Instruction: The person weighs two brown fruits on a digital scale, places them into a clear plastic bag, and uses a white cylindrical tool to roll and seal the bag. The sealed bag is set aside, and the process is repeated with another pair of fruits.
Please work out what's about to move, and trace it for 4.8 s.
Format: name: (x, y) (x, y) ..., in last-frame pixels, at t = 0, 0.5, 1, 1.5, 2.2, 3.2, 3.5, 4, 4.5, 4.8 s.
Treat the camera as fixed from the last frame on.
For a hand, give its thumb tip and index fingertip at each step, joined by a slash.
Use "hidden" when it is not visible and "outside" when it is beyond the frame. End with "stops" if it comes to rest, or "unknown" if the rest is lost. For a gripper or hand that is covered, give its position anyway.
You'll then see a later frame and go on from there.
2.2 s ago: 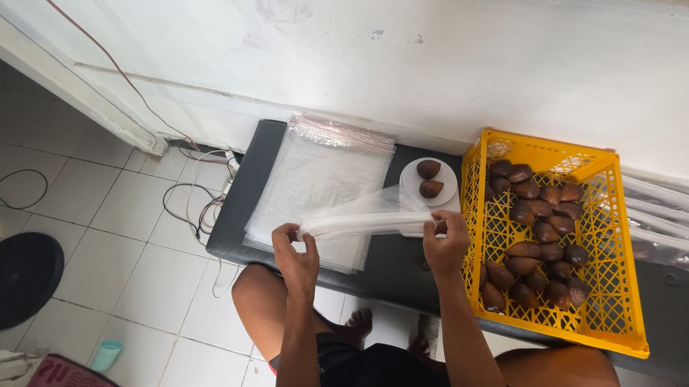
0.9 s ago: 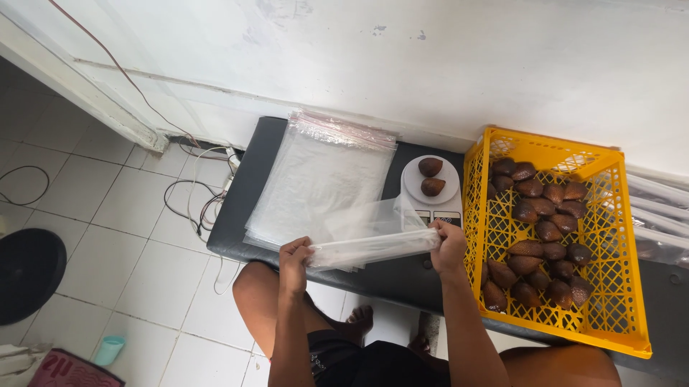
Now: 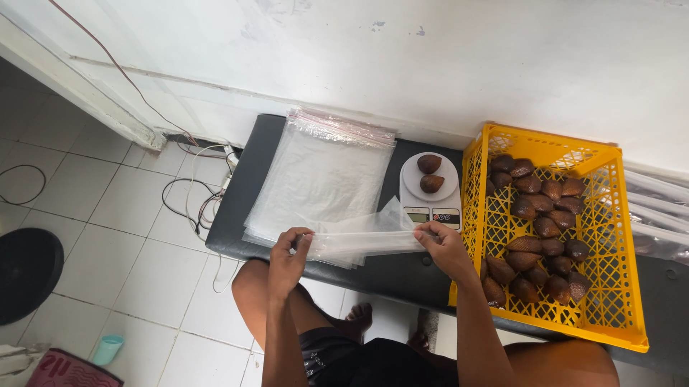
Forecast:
clear plastic bag: (364, 238) (370, 233) (369, 216) (356, 228) (367, 242) (355, 223) (362, 215) (368, 219) (365, 230) (380, 225)
left hand: (309, 237)/(313, 235) (322, 255)/(311, 244) (294, 230)/(294, 219) (302, 245)/(298, 239) (308, 252)/(314, 258) (288, 232)/(286, 218) (292, 230)/(291, 224) (313, 236)/(311, 227) (309, 243)/(309, 233) (325, 245)/(322, 235)
right hand: (415, 232)/(413, 233) (428, 238)/(432, 231) (441, 217)/(441, 208) (412, 230)/(413, 228) (430, 235)/(428, 232) (418, 224)/(418, 220) (428, 218)/(432, 215) (430, 218)/(430, 211) (426, 222)/(424, 217) (439, 215)/(440, 209)

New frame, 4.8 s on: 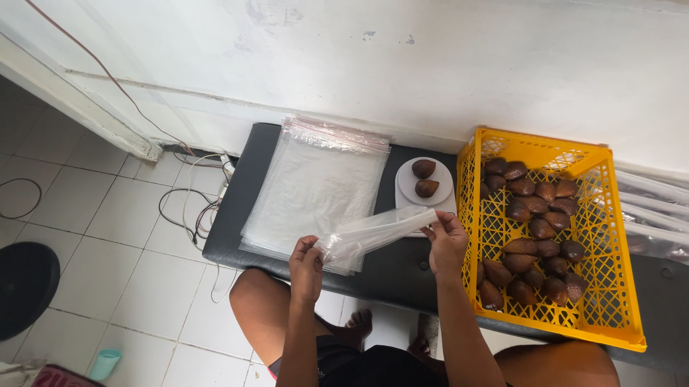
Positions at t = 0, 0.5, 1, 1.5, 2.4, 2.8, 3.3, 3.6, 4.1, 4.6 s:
clear plastic bag: (375, 231) (366, 240) (367, 232) (364, 230) (375, 223) (381, 214) (377, 215) (373, 225) (367, 231) (387, 229)
left hand: (320, 252)/(318, 243) (315, 248)/(310, 254) (311, 246)/(306, 232) (291, 246)/(293, 231) (311, 238)/(304, 229) (310, 232)/(306, 228) (307, 232)/(298, 222) (303, 239)/(297, 237) (299, 247)/(290, 238) (330, 247)/(340, 231)
right hand: (433, 219)/(434, 214) (418, 225)/(417, 235) (425, 230)/(425, 219) (429, 218)/(433, 210) (444, 222)/(449, 218) (449, 218)/(459, 211) (445, 221)/(451, 212) (441, 226)/(447, 217) (433, 233)/(445, 233) (452, 233)/(459, 228)

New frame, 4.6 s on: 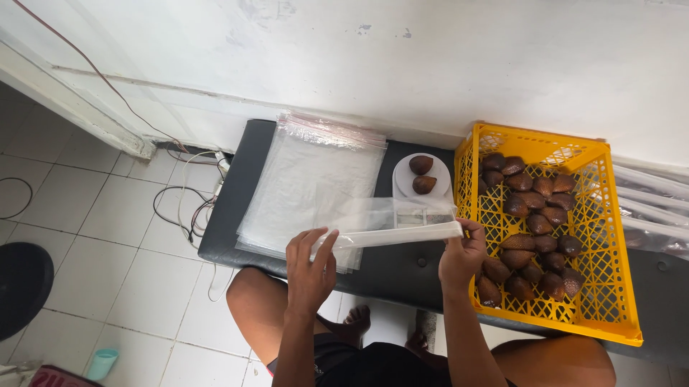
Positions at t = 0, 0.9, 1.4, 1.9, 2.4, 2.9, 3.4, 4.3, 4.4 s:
clear plastic bag: (385, 227) (383, 225) (384, 230) (376, 243) (379, 244) (378, 240) (382, 227) (379, 245) (380, 248)
left hand: (327, 247)/(337, 231) (309, 238)/(308, 225) (315, 244)/(311, 236) (320, 248)/(321, 252) (320, 256)/(320, 242) (302, 246)/(305, 240) (315, 241)/(308, 234) (326, 250)/(325, 260) (323, 250)/(321, 256)
right hand: (451, 230)/(458, 225) (454, 229)/(459, 215) (452, 226)/(458, 217) (434, 237)/(430, 241) (438, 247)/(445, 229) (441, 224)/(449, 238) (449, 231)/(459, 223) (434, 238)/(429, 243) (440, 237)/(435, 243)

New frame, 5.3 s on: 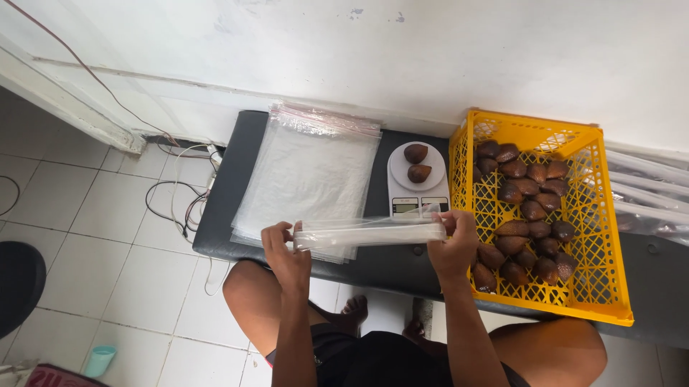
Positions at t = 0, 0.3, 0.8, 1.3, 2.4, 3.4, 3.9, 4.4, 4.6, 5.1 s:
clear plastic bag: (369, 232) (372, 232) (375, 247) (367, 244) (380, 244) (388, 245) (385, 246) (384, 250) (383, 251) (387, 247)
brown salak fruit: (419, 173) (419, 173) (419, 173) (419, 173) (419, 173) (417, 173) (410, 180) (378, 230) (373, 237) (365, 246)
left hand: (296, 224)/(290, 226) (318, 234)/(305, 226) (337, 247)/(330, 229) (330, 243)/(325, 234) (377, 275)/(374, 251) (356, 257)/(358, 240) (358, 259)/(333, 226) (354, 265)/(337, 231) stops
right hand: (437, 214)/(445, 216) (426, 227)/(433, 216) (427, 250)/(429, 245) (397, 245)/(403, 241) (398, 257)/(406, 249) (419, 191)/(413, 166) (418, 190)/(405, 176) (378, 244)/(373, 221) (373, 251)/(368, 227) (400, 194)/(398, 178)

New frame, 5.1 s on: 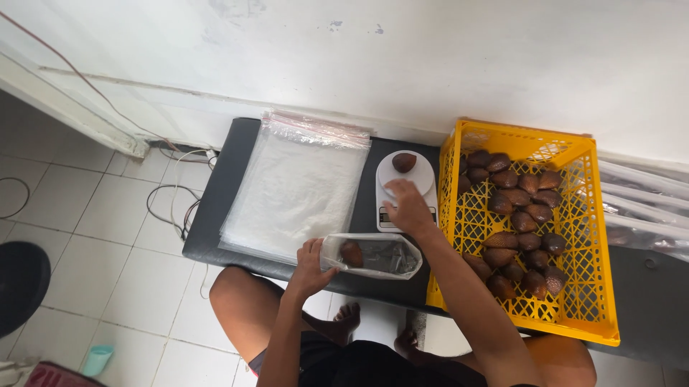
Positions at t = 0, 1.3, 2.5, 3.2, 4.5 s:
clear plastic bag: (371, 256) (369, 258) (371, 257) (357, 233) (361, 232)
brown salak fruit: (404, 162) (376, 238) (382, 259) (366, 231) (374, 231)
left hand: (340, 271)/(326, 240) (337, 269)/(322, 244) (328, 252)/(319, 249) (315, 250)/(319, 251) (317, 257)/(315, 240)
right hand: (384, 203)/(383, 187) (374, 254)/(368, 233) (412, 258)/(417, 251) (395, 204)/(393, 198) (416, 207)/(406, 184)

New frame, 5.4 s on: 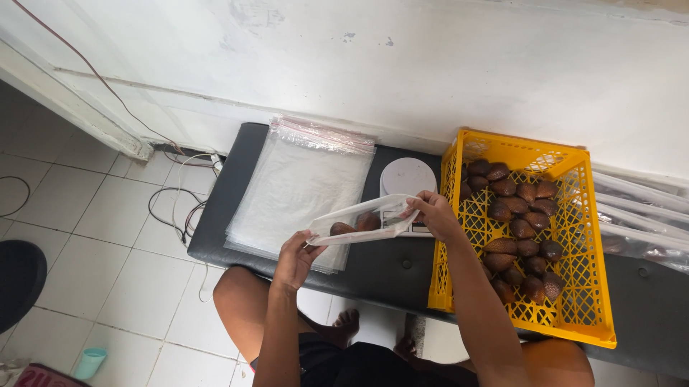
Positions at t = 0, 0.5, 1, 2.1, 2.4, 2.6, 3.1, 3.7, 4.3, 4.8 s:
brown salak fruit: (342, 230) (347, 232) (349, 233) (345, 226) (351, 232) (345, 230) (352, 237) (354, 241) (352, 241) (349, 232)
brown salak fruit: (367, 223) (372, 226) (374, 227) (368, 218) (373, 226) (366, 224) (371, 231) (377, 233) (373, 232) (369, 224)
left hand: (308, 232)/(311, 234) (316, 227)/(315, 226) (325, 239)/(321, 238) (302, 227)/(311, 227) (315, 234)/(325, 228) (325, 237)/(332, 230) (330, 239)/(336, 234) (319, 233)/(324, 236) (327, 241)/(326, 236) (305, 234)/(307, 229)
right hand: (408, 199)/(412, 203) (409, 201)/(411, 198) (419, 205)/(419, 199) (418, 196)/(414, 191) (414, 206)/(407, 195) (410, 207)/(408, 201) (418, 212)/(406, 202) (422, 200)/(415, 186) (413, 209)/(412, 190) (424, 200)/(425, 195)

